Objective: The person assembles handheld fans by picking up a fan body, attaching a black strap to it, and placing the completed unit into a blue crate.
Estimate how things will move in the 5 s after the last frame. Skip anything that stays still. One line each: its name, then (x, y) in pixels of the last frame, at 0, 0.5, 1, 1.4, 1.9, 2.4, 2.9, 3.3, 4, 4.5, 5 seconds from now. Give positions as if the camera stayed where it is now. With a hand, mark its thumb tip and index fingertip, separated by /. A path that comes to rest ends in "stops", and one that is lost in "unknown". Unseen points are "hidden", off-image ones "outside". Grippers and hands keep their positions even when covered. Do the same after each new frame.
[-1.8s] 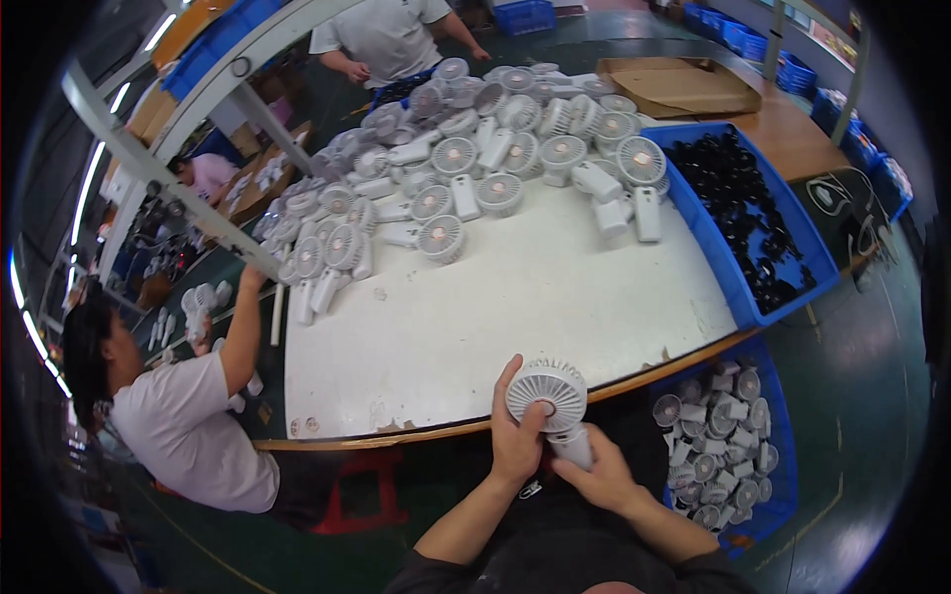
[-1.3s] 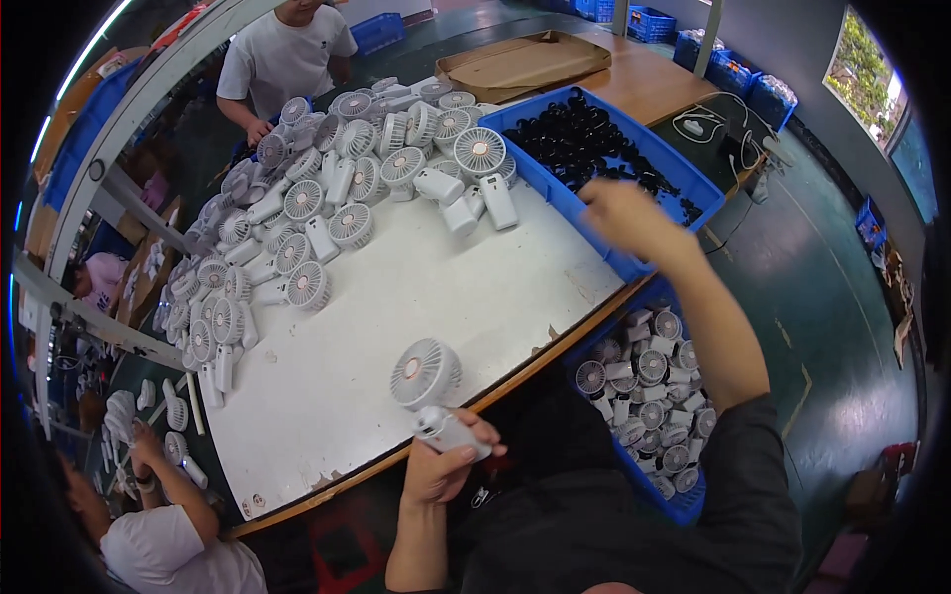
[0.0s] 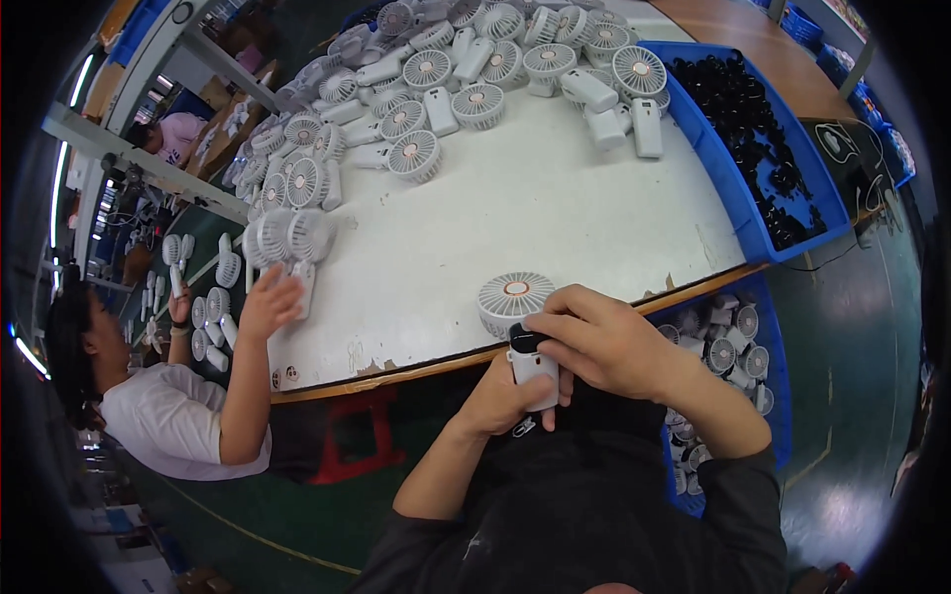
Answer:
white handheld fan: (525, 331) (573, 341) (755, 407) (780, 401) hidden hidden hidden hidden hidden hidden hidden
white handheld fan: hidden (392, 233) (369, 233) (367, 231) (546, 353) (515, 314) (517, 298) (537, 331) (620, 330) (739, 369) (741, 406)
black strap: hidden hidden hidden hidden hidden hidden (596, 319) (540, 338) (625, 356) hidden hidden
left hand: (551, 377)/(566, 362) (583, 388)/(556, 322) (364, 263)/(343, 235) (374, 258)/(349, 229) (497, 305)/(553, 313) (539, 385)/(541, 353) (571, 339)/(567, 309) (561, 384)/(574, 365) (617, 393)/(567, 290) (461, 335)/(446, 286) (317, 253)/(294, 237)
right hand: (552, 353)/(538, 322) (542, 396)/(553, 338) (728, 407)/(722, 411) (648, 362)/(652, 347) (522, 412)/(536, 382) (775, 202)/(771, 190) (623, 324)/(606, 278) (564, 352)/(552, 319) (596, 382)/(577, 361) (718, 394)/(688, 356) (724, 407)/(722, 411)

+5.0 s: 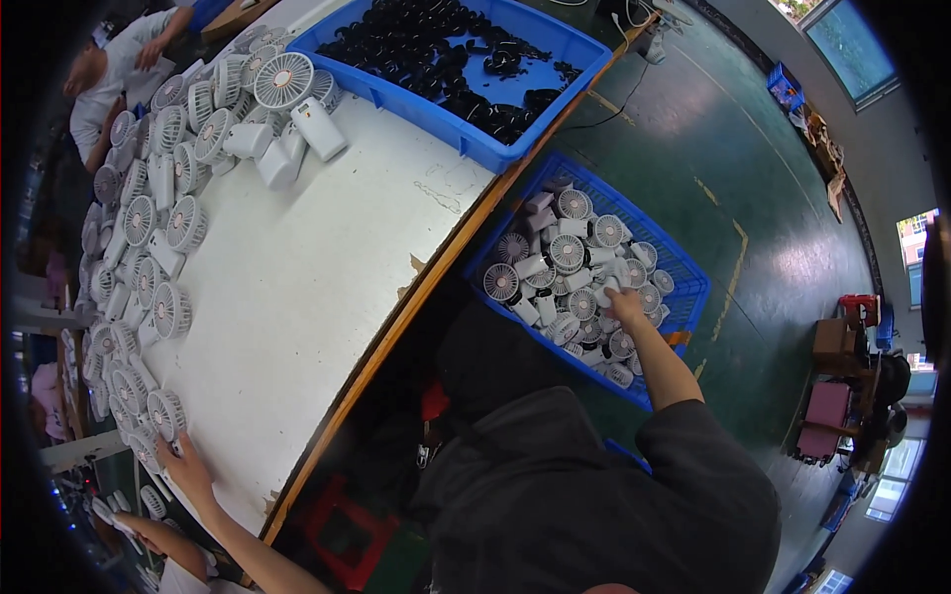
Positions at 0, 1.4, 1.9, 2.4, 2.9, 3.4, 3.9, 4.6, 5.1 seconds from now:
white handheld fan: (169, 425) (288, 426) (293, 403) (319, 429) (314, 413) (579, 232) hidden hidden hidden
white handheld fan: (157, 463) (157, 463) (157, 463) (157, 463) (157, 463) (155, 468) (210, 457) (319, 399) (281, 428)
black strap: hidden hidden (350, 385) (315, 431) hidden hidden hidden hidden hidden
left hand: (179, 435)/(158, 434) (361, 464)/(344, 439) (366, 402)/(346, 369) (383, 459)/(391, 431) (343, 420)/(361, 383) (164, 460)/(142, 476) (233, 447)/(212, 437) (325, 464)/(361, 370) (356, 442)/(340, 416)
right hand: (606, 289)/(608, 293) (527, 79)/(526, 74) (368, 377)/(360, 372) (352, 431)/(310, 420) (370, 446)/(318, 411) (571, 264)/(584, 243) (514, 296)/(509, 282) (382, 454)/(372, 416) (497, 75)/(484, 72)

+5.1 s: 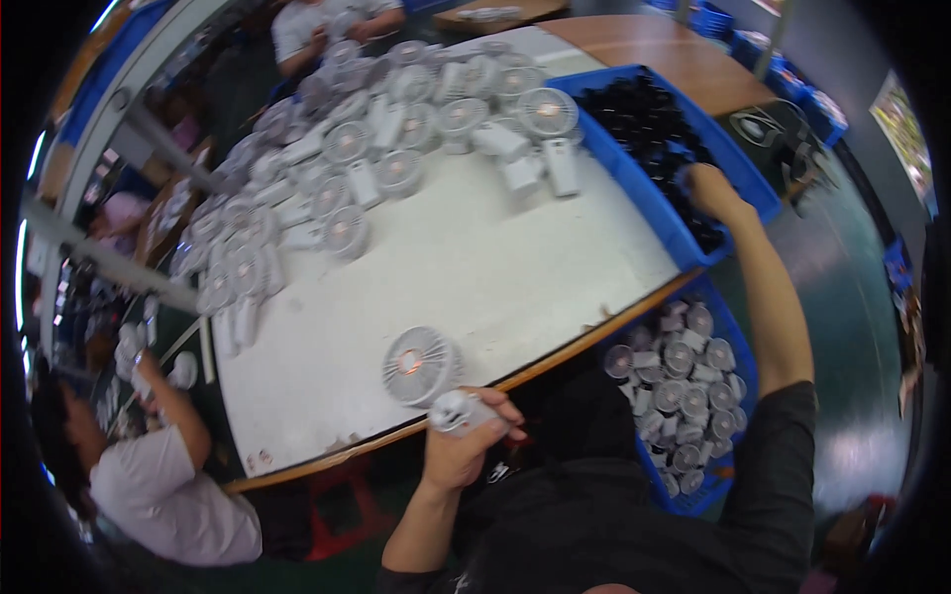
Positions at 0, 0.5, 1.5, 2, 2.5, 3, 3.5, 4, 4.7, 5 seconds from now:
white handheld fan: (435, 383) (446, 367) (456, 403) (576, 350) (722, 373) (702, 384) hidden hidden hidden hidden
white handheld fan: (248, 287) (248, 287) (248, 287) (248, 287) (248, 287) (247, 284) (417, 389) (483, 391) (447, 377) (443, 368)
black strap: hidden (532, 368) (471, 418) hidden hidden hidden hidden hidden hidden hidden
left hand: (500, 425)/(497, 399) (519, 387)/(512, 356) (460, 397)/(501, 380) (533, 417)/(530, 378) (396, 391)/(383, 357) (258, 303)/(235, 298) (428, 401)/(418, 364) (454, 381)/(522, 358) (511, 412)/(512, 382) (509, 394)/(503, 364)
right hand: (697, 191)/(688, 183) (544, 381)/(528, 346) (493, 443)/(464, 403) (561, 391)/(529, 356) (707, 380)/(707, 379) (689, 388)/(686, 388) (508, 441)/(497, 395) (494, 451)/(501, 419) (690, 198)/(682, 167) (537, 399)/(514, 367)

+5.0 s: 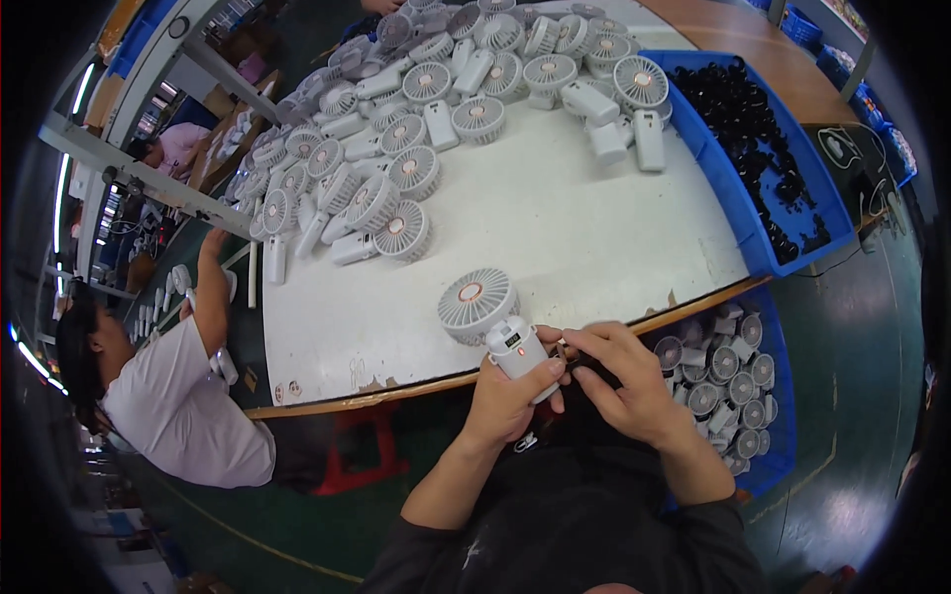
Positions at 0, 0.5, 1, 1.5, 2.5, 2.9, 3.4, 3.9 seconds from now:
white handheld fan: (495, 327) (525, 353) (599, 354) (674, 360) (655, 371) (646, 368) (643, 364) (710, 360)
black strap: (566, 353) (528, 360) hidden hidden hidden hidden hidden hidden
left hand: (558, 365)/(557, 333) (512, 378)/(576, 379) (609, 398)/(578, 319) (607, 399)/(616, 368) (593, 422)/(599, 395) (586, 419)/(592, 394) (582, 415)/(589, 392) (471, 354)/(474, 324)
right hand: (585, 376)/(570, 338) (553, 378)/(533, 345) (564, 402)/(569, 348) (660, 387)/(627, 347) (635, 390)/(616, 362) (625, 387)/(609, 363) (621, 381)/(605, 358) (697, 367)/(683, 347)

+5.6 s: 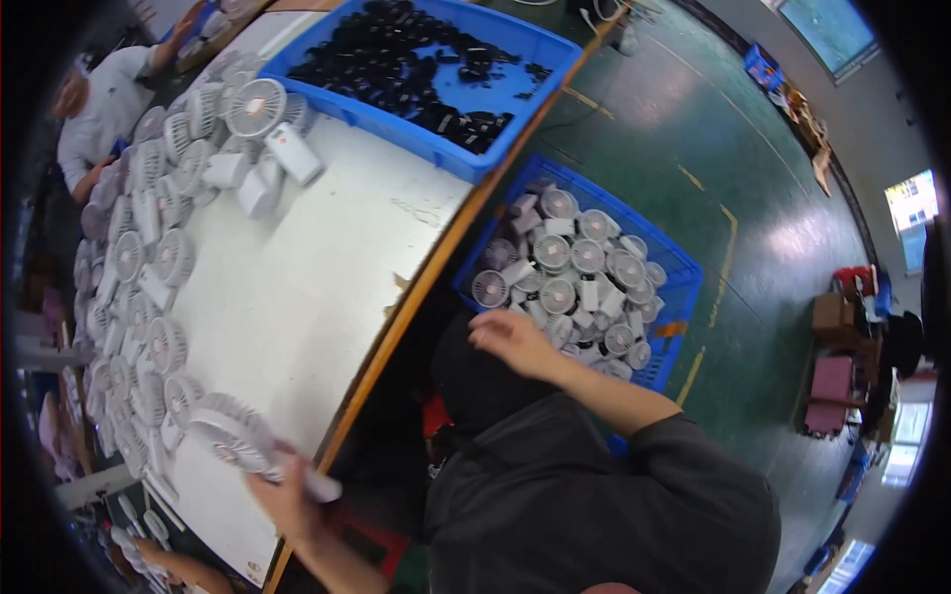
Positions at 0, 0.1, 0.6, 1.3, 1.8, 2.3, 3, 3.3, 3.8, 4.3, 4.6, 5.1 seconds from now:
white handheld fan: (253, 443) (313, 431) (309, 421) (277, 441) (273, 459) (277, 453) (299, 451) (292, 456) (285, 451) (323, 405) (403, 375) (644, 285)
black strap: hidden hidden hidden hidden (340, 401) (339, 419) (323, 429) (327, 447) (361, 426) (397, 403) (408, 385) hidden
left hand: (284, 455)/(256, 434) (342, 449)/(315, 406) (348, 460)/(374, 372) (375, 432)/(365, 417) (369, 420)/(346, 399) (369, 429)/(363, 413) (390, 440)/(393, 427) (370, 455)/(390, 430) (308, 437)/(344, 386) (411, 449)/(317, 397) (421, 440)/(403, 390) (376, 452)/(354, 413)
right hand: (494, 334)/(489, 324) (421, 418)/(402, 391) (387, 444)/(389, 399) (463, 67)/(464, 66) (358, 404)/(357, 400) (352, 418)/(341, 400) (359, 437)/(327, 424) (359, 438)/(318, 431) (362, 463)/(310, 436) (384, 444)/(365, 420) (423, 405)/(376, 385) (628, 301)/(636, 300)

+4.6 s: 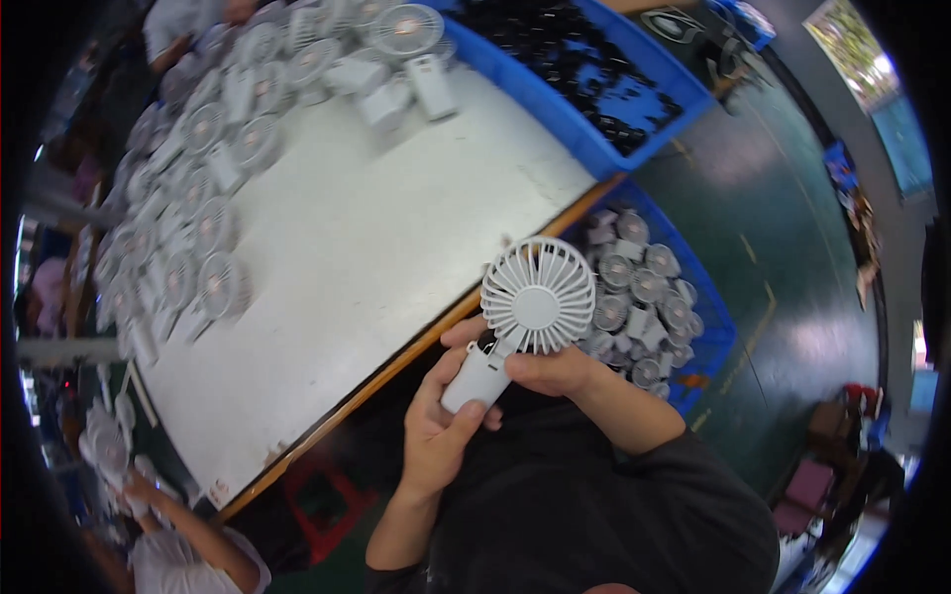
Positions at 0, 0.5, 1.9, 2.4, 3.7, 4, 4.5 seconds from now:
white handheld fan: (517, 324) (683, 326) hidden hidden hidden hidden hidden
white handheld fan: (214, 296) (214, 296) (389, 361) (398, 341) (383, 363) (385, 351) (648, 286)
black strap: hidden hidden hidden hidden (359, 388) (379, 383) hidden
left hand: (478, 401)/(466, 349) (420, 404)/(407, 359) (280, 428)/(312, 323) (424, 415)/(442, 335) (371, 420)/(426, 373) (364, 369)/(406, 328) (244, 366)/(197, 353)
right hand: (508, 363)/(452, 334) (664, 337)/(670, 338) (435, 393)/(417, 342) (456, 406)/(453, 370) (398, 382)/(351, 368) (412, 412)/(364, 367) (631, 305)/(641, 294)

